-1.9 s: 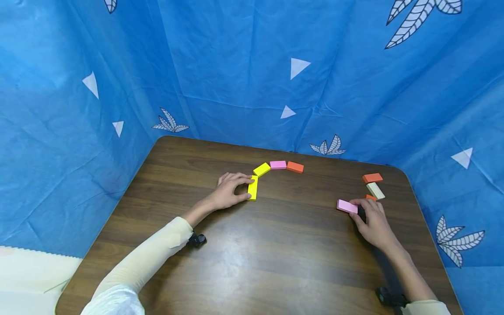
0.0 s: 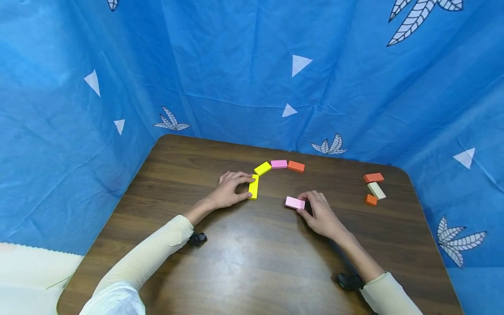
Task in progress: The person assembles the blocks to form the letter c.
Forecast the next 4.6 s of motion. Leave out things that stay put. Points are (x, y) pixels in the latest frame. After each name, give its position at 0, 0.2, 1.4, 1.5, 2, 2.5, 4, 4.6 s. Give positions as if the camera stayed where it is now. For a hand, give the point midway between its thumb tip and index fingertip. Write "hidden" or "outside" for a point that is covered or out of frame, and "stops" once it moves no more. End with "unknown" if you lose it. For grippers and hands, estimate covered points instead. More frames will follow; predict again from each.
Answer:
light pink rectangular block: (295, 203) (289, 203) (267, 205) (265, 205) stops
right hand: (299, 207) (292, 206) (269, 209) (268, 209) (265, 210) (264, 210) (344, 201) (371, 202)

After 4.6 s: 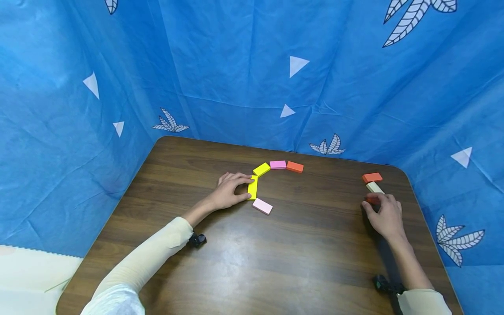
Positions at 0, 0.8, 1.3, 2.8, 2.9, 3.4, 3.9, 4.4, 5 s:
small orange square block: (372, 199) (373, 198) (374, 199) (350, 200) (348, 201) (339, 202) (327, 204) (313, 205) (311, 203)
right hand: (369, 201) (377, 201) (376, 201) (354, 203) (351, 203) (341, 204) (328, 206) (315, 207) (313, 205)

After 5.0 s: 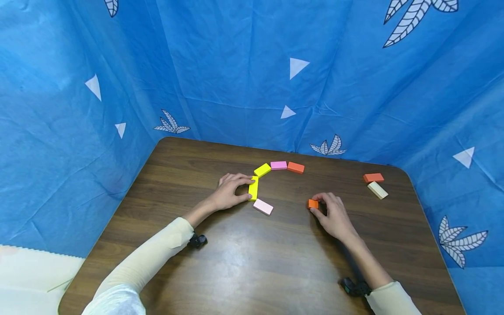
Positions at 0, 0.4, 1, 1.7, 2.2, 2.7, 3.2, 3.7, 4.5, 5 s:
cream rectangular block: (378, 190) (378, 190) (378, 190) (378, 190) (376, 191) (366, 193) (352, 195) (338, 197) (315, 202) (304, 206)
right hand: (314, 206) (318, 206) (362, 192) (386, 194) (384, 194) (373, 197) (358, 198) (343, 200) (320, 205) (307, 209)

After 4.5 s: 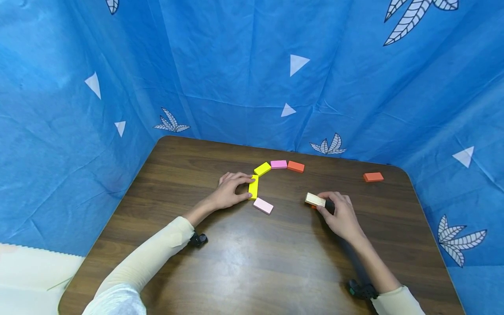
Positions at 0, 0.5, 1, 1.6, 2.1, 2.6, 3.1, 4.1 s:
cream rectangular block: (315, 200) (304, 204) (294, 207) (285, 211) (283, 211) stops
right hand: (320, 204) (307, 207) (297, 211) (287, 214) (284, 214) (284, 215) (282, 217) (341, 188)

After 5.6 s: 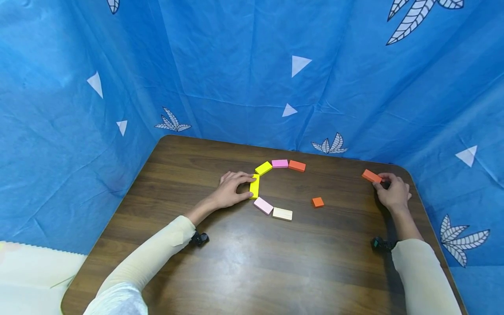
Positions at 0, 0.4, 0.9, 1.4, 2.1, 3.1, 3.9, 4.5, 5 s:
red-orange rectangular block: (372, 177) (372, 178) (366, 181) (354, 183) (336, 190) (311, 209) (304, 212) stops
right hand: (382, 180) (382, 180) (376, 182) (363, 185) (343, 192) (316, 209) (309, 212) (308, 213) (319, 202)

